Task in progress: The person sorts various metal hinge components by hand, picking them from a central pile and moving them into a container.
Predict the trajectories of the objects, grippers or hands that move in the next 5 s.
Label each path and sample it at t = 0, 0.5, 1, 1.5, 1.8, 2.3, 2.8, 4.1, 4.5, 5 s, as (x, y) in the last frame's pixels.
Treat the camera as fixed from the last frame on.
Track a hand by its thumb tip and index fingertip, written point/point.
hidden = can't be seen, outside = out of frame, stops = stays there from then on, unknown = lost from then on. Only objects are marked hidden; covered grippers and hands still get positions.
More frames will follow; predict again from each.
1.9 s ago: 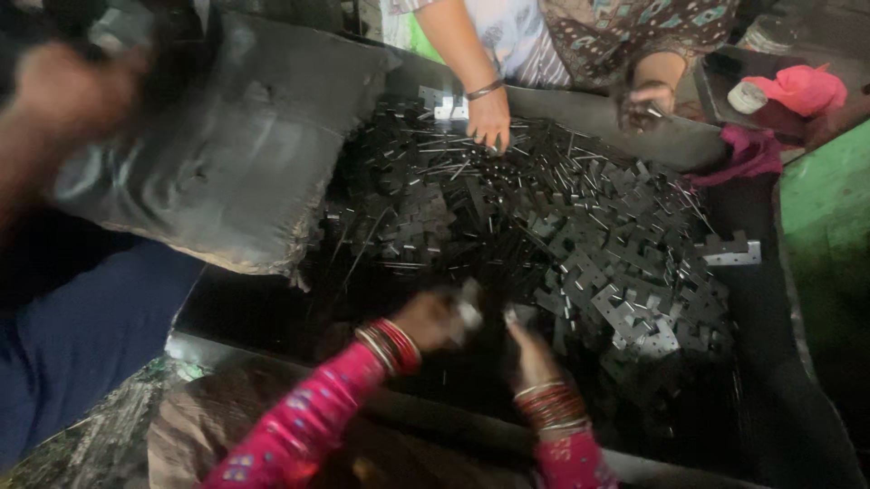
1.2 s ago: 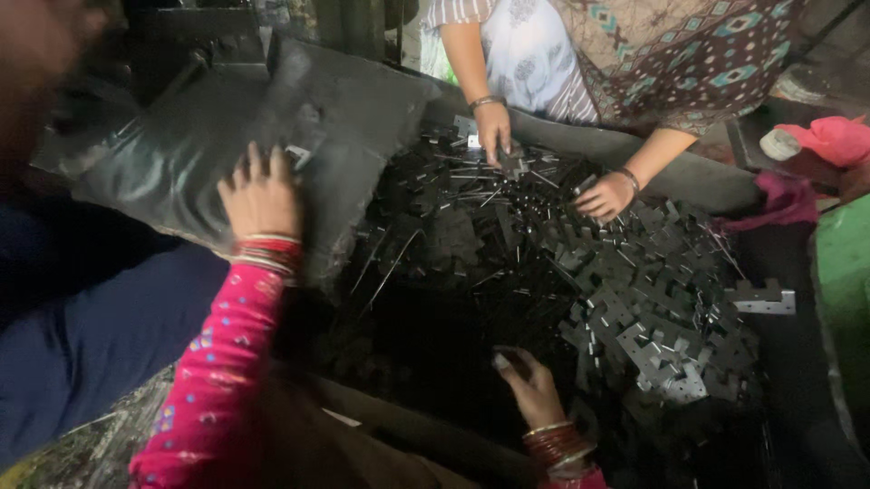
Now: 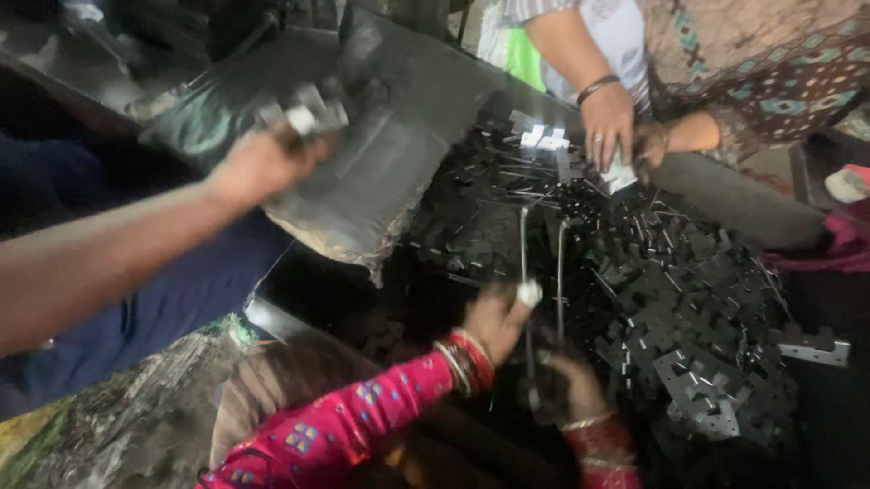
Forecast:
U-shaped metal wire rake: (544, 306) (551, 308) (559, 311) (483, 322) (509, 302) (491, 215) (548, 363) (526, 382) (586, 360) (580, 355)
left hand: (532, 296)/(523, 292) (452, 235)/(439, 227) (454, 245)/(441, 231) (427, 261)/(420, 257) (420, 252)/(418, 253) (418, 261)/(416, 255) (415, 267)/(410, 266) (415, 280)/(411, 271) (458, 252)/(453, 233) (480, 276)/(474, 257)
right hand: (546, 356)/(531, 334) (431, 333)/(425, 321) (603, 320)/(562, 285) (504, 350)/(502, 335) (561, 338)/(547, 295) (501, 233)/(511, 226) (585, 409)/(589, 354) (569, 451)/(573, 395) (597, 439)/(624, 405) (583, 413)/(602, 403)

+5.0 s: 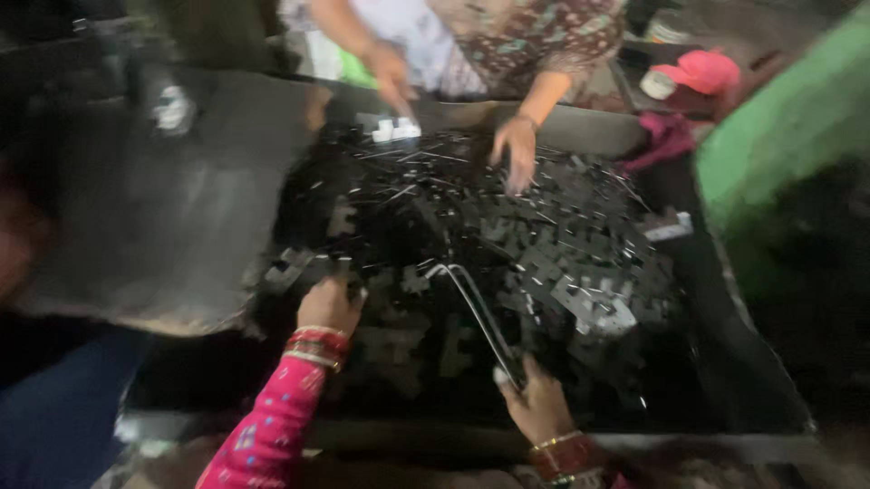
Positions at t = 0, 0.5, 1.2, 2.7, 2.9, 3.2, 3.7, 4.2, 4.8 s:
U-shaped metal wire rake: (481, 326) (411, 306) hidden hidden hidden hidden hidden hidden hidden
left hand: (364, 295)/(353, 280) (413, 333)/(418, 334) (575, 291)/(560, 288) (541, 383)/(566, 347) (531, 409)/(530, 398) (394, 309)/(394, 294) (445, 344)/(437, 335) (463, 345)/(450, 339) (409, 271)/(400, 260)
right hand: (500, 375)/(514, 359) (493, 375)/(506, 402) (527, 388)/(534, 389) (608, 410)/(619, 394) (612, 398)/(620, 386) (552, 359)/(563, 349) (499, 363)/(498, 358) (586, 316)/(552, 310) (460, 303)/(474, 300)

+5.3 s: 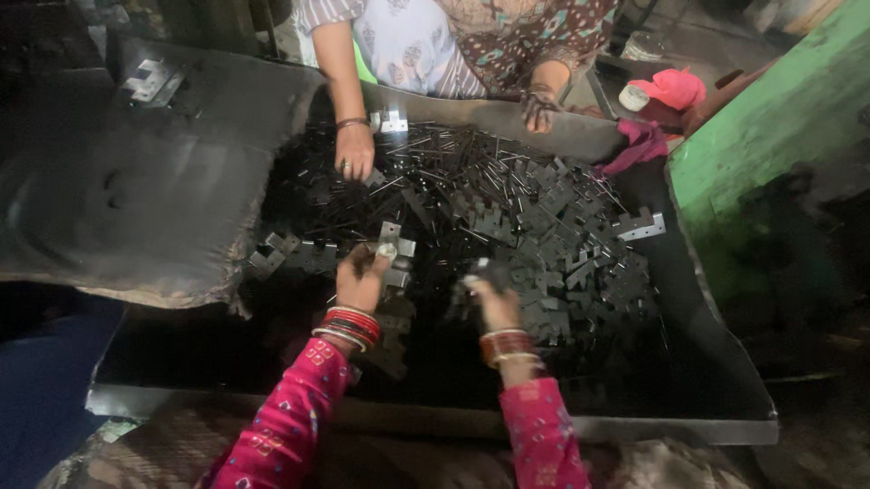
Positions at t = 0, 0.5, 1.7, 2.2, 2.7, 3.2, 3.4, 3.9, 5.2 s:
notched metal hinge pair: (394, 255) (447, 295) (163, 195) (163, 195) (163, 195) (163, 195) (163, 195) (163, 195) hidden
notched metal hinge pair: hidden hidden hidden (413, 257) (385, 253) (449, 296) (438, 280) (112, 178) hidden
left hand: (387, 257)/(384, 250) (440, 312)/(437, 295) (361, 276)/(359, 279) (395, 267)/(396, 249) (342, 217)/(389, 241) (445, 312)/(441, 295) (426, 282)/(420, 265) (135, 187)/(133, 169) (394, 299)/(401, 288)
right hand: (465, 286)/(471, 290) (476, 285)/(460, 292) (556, 302)/(543, 282) (434, 362)/(437, 343) (522, 299)/(530, 288) (481, 308)/(477, 306) (494, 340)/(520, 334) (482, 337)/(511, 330) (467, 330)/(466, 312)

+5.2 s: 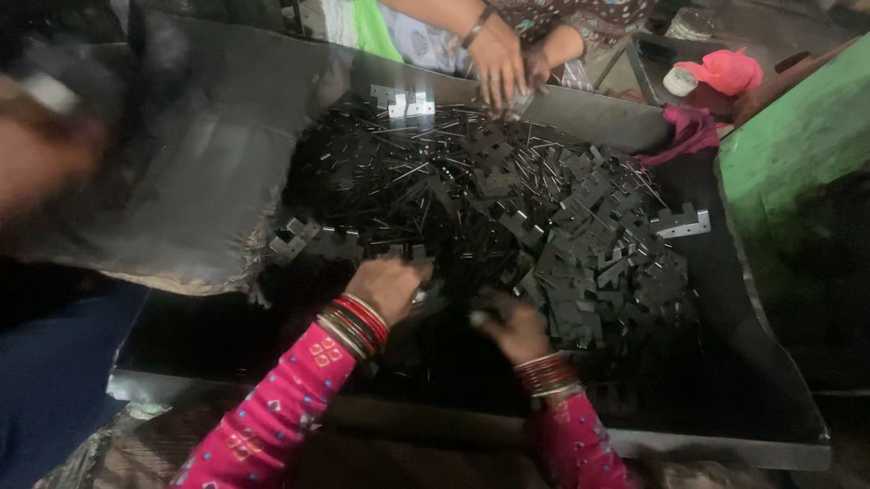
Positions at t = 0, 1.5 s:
notched metal hinge pair: (442, 302) (133, 176)
left hand: (411, 289)/(418, 278) (360, 215)/(348, 181)
right hand: (485, 324)/(484, 304) (528, 286)/(547, 276)

